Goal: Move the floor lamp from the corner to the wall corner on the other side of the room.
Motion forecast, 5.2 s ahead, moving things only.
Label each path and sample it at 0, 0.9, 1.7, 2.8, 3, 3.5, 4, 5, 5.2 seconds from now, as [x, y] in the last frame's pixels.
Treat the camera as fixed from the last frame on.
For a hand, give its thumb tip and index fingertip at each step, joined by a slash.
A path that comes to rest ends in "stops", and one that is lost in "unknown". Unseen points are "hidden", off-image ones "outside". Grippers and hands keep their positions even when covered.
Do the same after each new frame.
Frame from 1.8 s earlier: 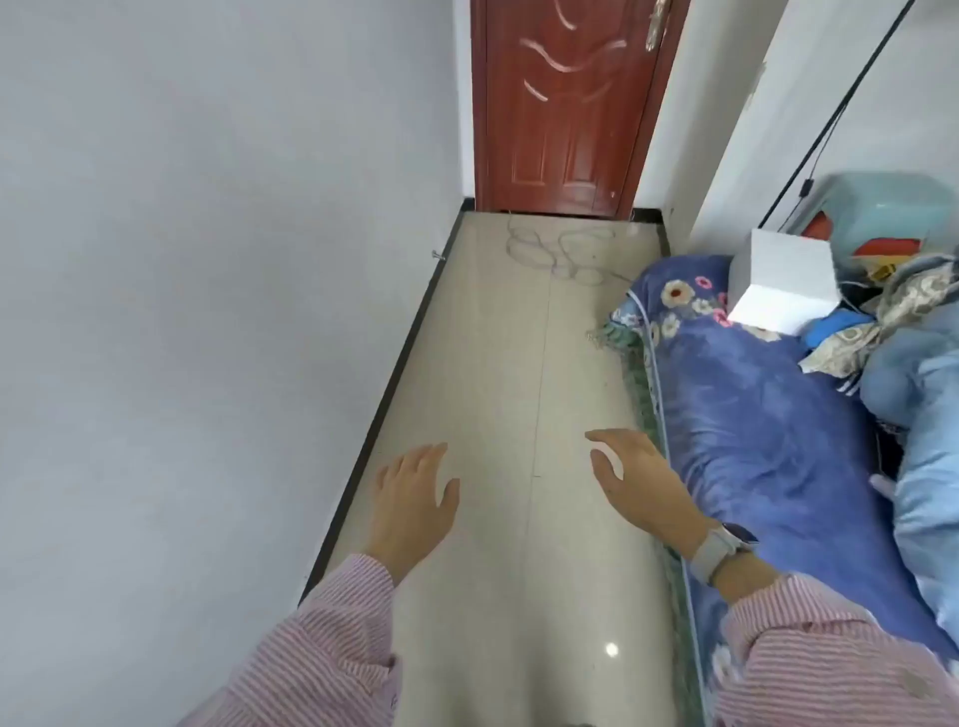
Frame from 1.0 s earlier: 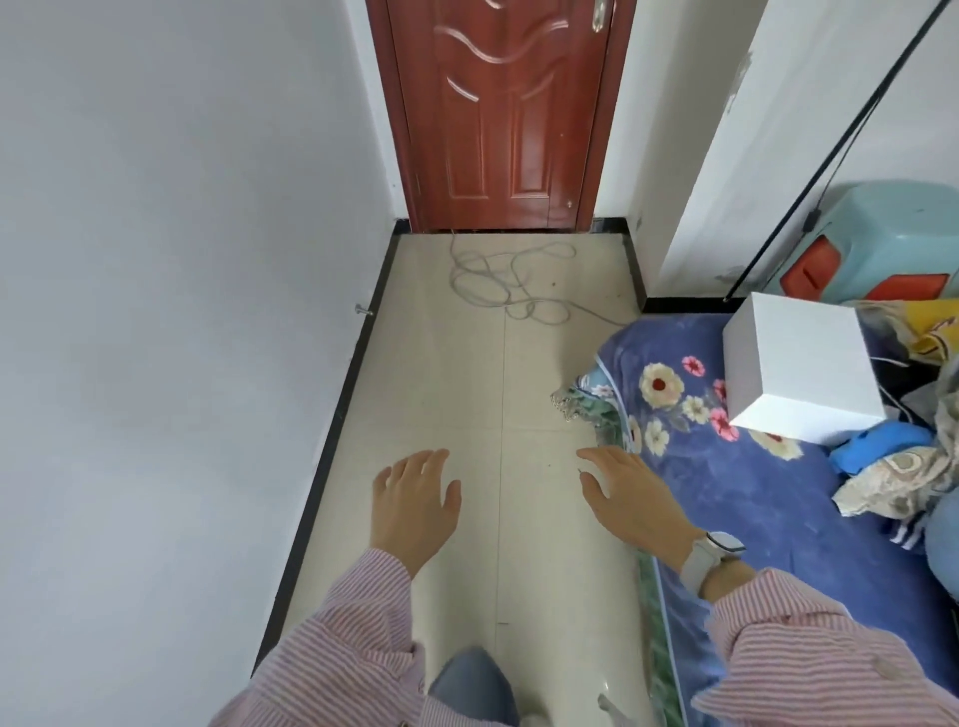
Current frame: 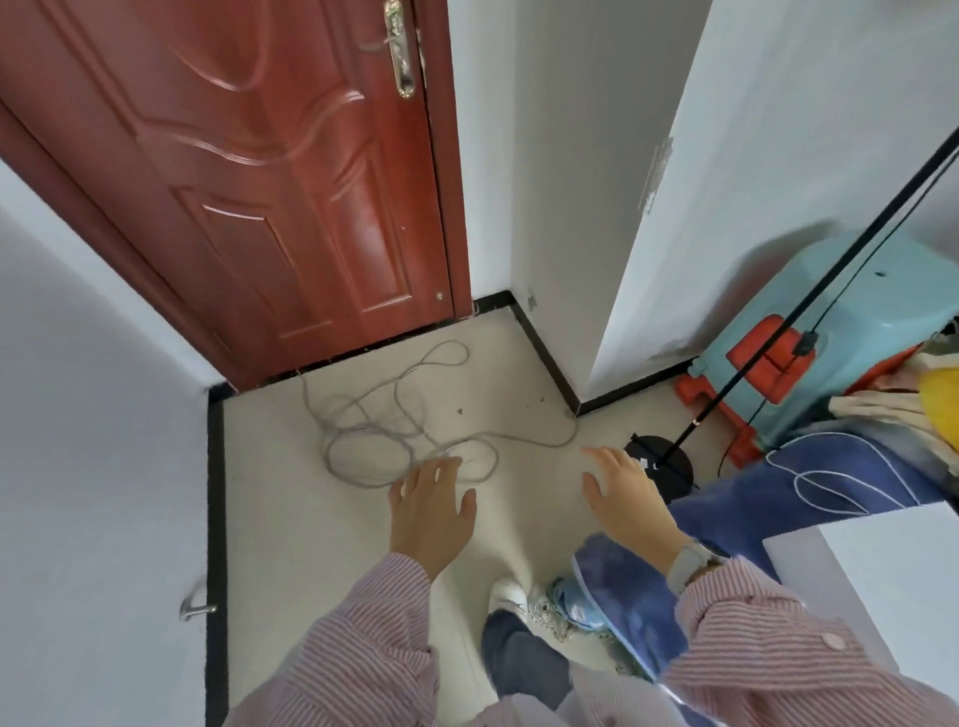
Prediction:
black floor lamp: [824, 285] [824, 285] [792, 342] [775, 318] [781, 312] [798, 296] outside hidden hidden
black power cord with inline switch: [806, 343] [806, 343] [806, 343] [781, 336] [786, 325] [790, 316] [941, 280] hidden hidden
left hand: [469, 482]/[458, 452] [671, 303]/[680, 293] [749, 355]/[764, 338] [756, 361]/[756, 368] [759, 353]/[761, 359] [754, 351]/[753, 357] [851, 323]/[837, 321] unknown
right hand: [587, 471]/[584, 447] [734, 358]/[758, 363] [730, 377]/[734, 379] [718, 395]/[714, 390] [713, 391]/[705, 388] [695, 396]/[683, 399] [734, 373]/[716, 370] unknown

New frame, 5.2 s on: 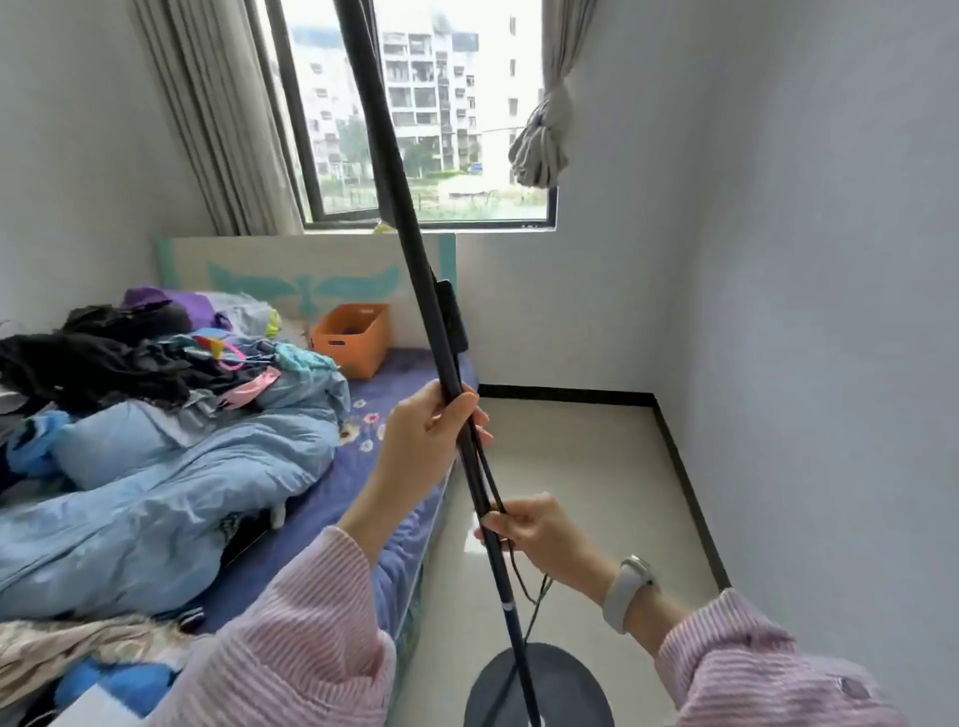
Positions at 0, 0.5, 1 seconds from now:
black floor lamp: [437, 330] [515, 251] [557, 222]
black power cord with inline switch: [451, 316] [524, 238] [564, 210]
left hand: [466, 396]/[475, 408] [528, 284]/[532, 286] [562, 243]/[565, 243]
right hand: [479, 513]/[484, 526] [530, 367]/[527, 371] [557, 300]/[554, 298]

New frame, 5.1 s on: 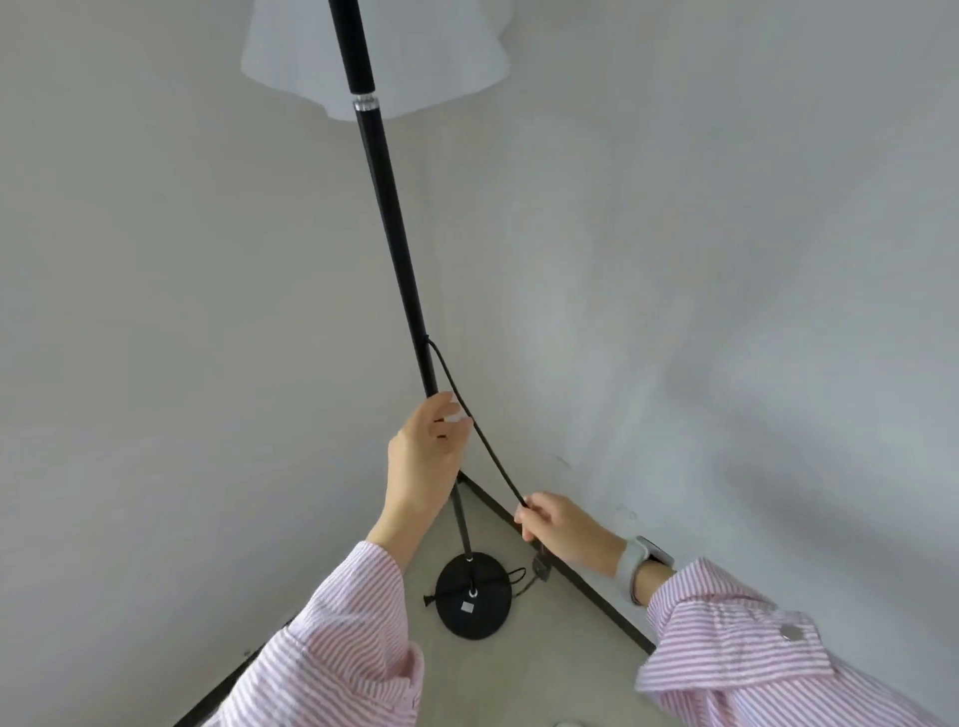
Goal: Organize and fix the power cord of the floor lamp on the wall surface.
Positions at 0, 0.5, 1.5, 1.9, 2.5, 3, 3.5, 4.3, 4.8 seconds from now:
black power cord with inline switch: [517, 495] [639, 475] outside [913, 565] [692, 567] [591, 472] [556, 470] [555, 456] [551, 461]
left hand: [463, 418]/[456, 392] [565, 439]/[589, 439] [884, 601]/[876, 575] [762, 523]/[756, 474] [632, 524]/[621, 527] [548, 478]/[541, 479] [529, 474]/[544, 463] [544, 449]/[544, 451] [537, 456]/[538, 460]
right hand: [522, 509]/[519, 527] [662, 514]/[677, 540] outside outside [826, 653]/[823, 674] [643, 521]/[635, 522] [583, 481]/[580, 483] stops

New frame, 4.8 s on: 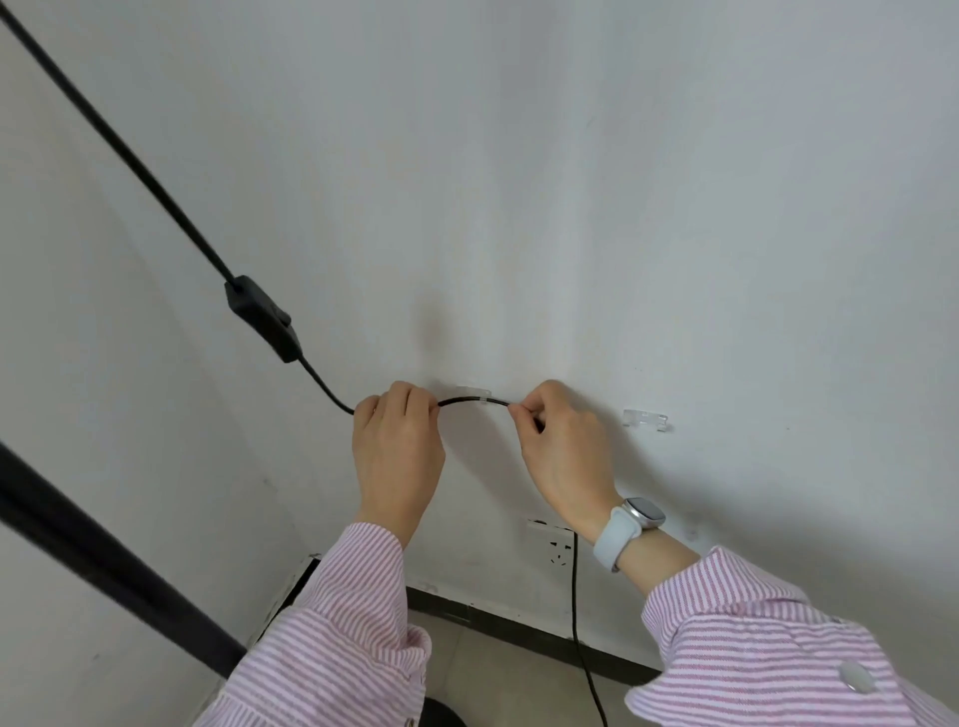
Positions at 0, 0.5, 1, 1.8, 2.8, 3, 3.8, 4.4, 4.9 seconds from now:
black power cord with inline switch: [450, 400] [473, 396] [554, 444] [614, 421] [618, 410] [619, 409] [651, 393] [698, 503] [707, 509]
left hand: [419, 411]/[422, 416] [420, 392]/[425, 385] [530, 425]/[529, 431] [590, 423]/[579, 436] [687, 498]/[658, 509] [693, 490]/[667, 502] [585, 613]/[594, 599] [573, 662]/[574, 670] [532, 661]/[536, 655]
right hand: [517, 400]/[530, 414] [596, 466]/[593, 468] [592, 482]/[595, 478] [684, 397]/[682, 404] [697, 533]/[703, 556] [709, 548]/[714, 562] [647, 568]/[639, 566] [627, 594]/[623, 588] [630, 613]/[622, 614]

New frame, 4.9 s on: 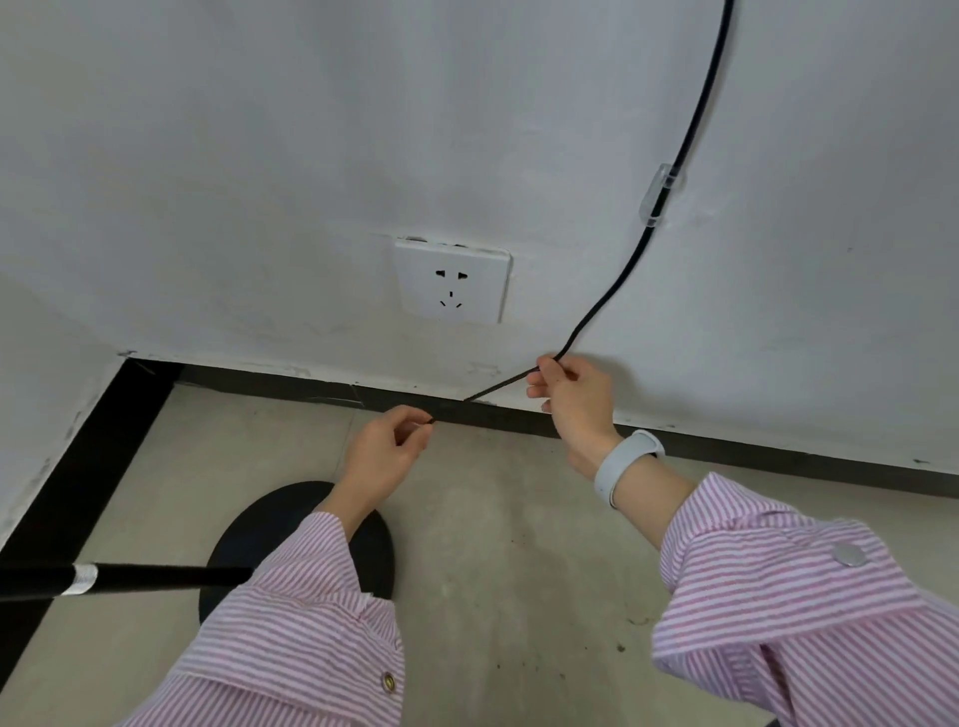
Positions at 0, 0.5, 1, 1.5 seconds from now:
black power cord with inline switch: [655, 217] [653, 236] [645, 257] [651, 254]
left hand: [429, 427]/[433, 421] [430, 397]/[421, 404] [442, 373]/[429, 378] [432, 371]/[424, 366]
right hand: [546, 359]/[535, 362] [508, 367]/[505, 367] [523, 367]/[524, 374] [554, 373]/[555, 379]

